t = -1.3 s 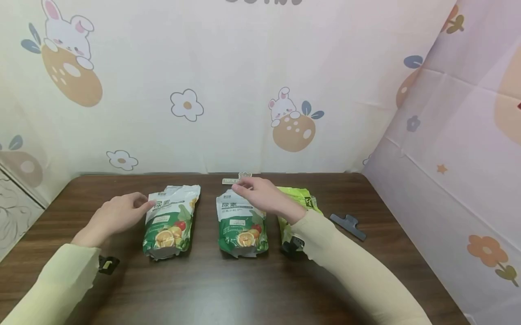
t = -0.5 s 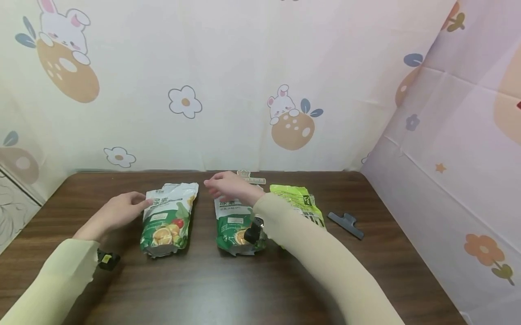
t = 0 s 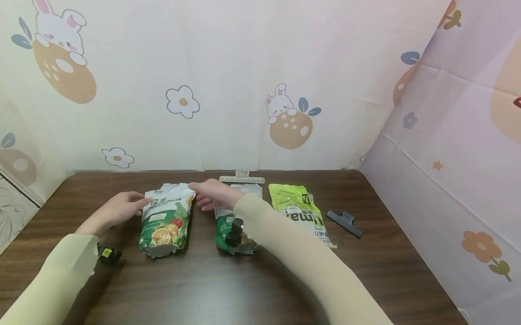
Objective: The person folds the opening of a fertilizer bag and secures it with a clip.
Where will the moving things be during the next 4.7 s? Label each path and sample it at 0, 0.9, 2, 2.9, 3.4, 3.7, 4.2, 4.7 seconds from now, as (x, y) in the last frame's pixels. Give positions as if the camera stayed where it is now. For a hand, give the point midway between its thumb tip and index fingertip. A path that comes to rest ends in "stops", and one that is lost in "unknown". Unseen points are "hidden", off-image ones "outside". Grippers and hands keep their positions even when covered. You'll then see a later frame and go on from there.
left hand: (152, 199) (154, 205) (143, 197) (133, 206) (129, 205) (127, 207) (133, 206) (130, 198)
right hand: (198, 190) (193, 192) (192, 189) (196, 194) (197, 192) (194, 191) (172, 181) (163, 183)

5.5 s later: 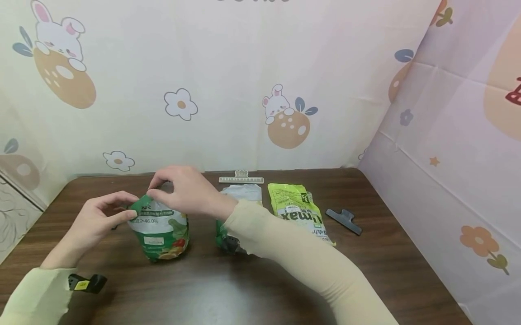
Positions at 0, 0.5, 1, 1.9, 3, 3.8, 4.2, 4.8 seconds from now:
left hand: (142, 208) (146, 209) (145, 210) (145, 213) (135, 214) (111, 200) (113, 207) (115, 207)
right hand: (156, 194) (158, 192) (146, 205) (152, 206) (159, 195) stops

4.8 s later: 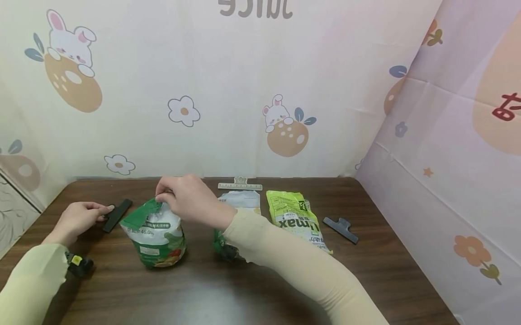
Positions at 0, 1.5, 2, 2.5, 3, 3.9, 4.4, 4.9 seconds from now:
black bag clip: (116, 216) (123, 198) (130, 202) (133, 205) (137, 206) (142, 206) stops
left hand: (113, 210) (119, 194) (124, 196) (130, 199) (132, 200) (142, 201) (144, 201) (140, 219)
right hand: (162, 199) (167, 201) (167, 202) (169, 203) (169, 203) (171, 194) (168, 197) (174, 199)

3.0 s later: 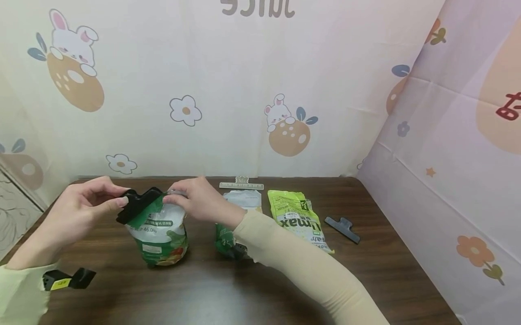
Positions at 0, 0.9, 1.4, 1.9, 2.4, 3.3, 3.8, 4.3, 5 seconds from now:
green and white fertilizer bag: (160, 232) (159, 233) (159, 232) (159, 232) (159, 231) (162, 225) (166, 216) (166, 223) (166, 224)
black bag clip: (139, 205) (145, 205) (146, 206) (147, 204) (147, 205) (153, 194) (162, 183) (167, 198) (168, 197)
left hand: (134, 199) (144, 200) (146, 201) (142, 218) (142, 229) (147, 225) (146, 219) (147, 226) (150, 225)
right hand: (171, 203) (173, 193) (170, 196) (176, 198) (180, 221) (188, 220) (190, 217) (189, 221) (187, 224)

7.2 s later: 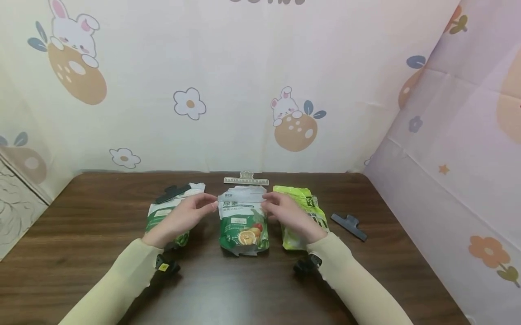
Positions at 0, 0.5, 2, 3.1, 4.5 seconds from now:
left hand: (224, 203) (224, 209) (222, 200) (222, 195) (216, 194)
right hand: (270, 201) (273, 206) (278, 194) stops

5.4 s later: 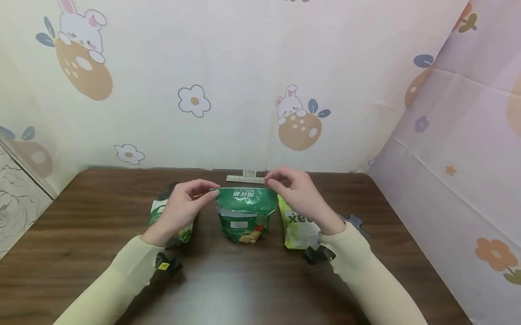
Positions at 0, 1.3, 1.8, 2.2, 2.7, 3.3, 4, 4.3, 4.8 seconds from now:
right hand: (273, 183) (239, 196) (263, 198) (265, 198) (277, 200) (279, 198) (272, 168) (265, 167) (263, 171)

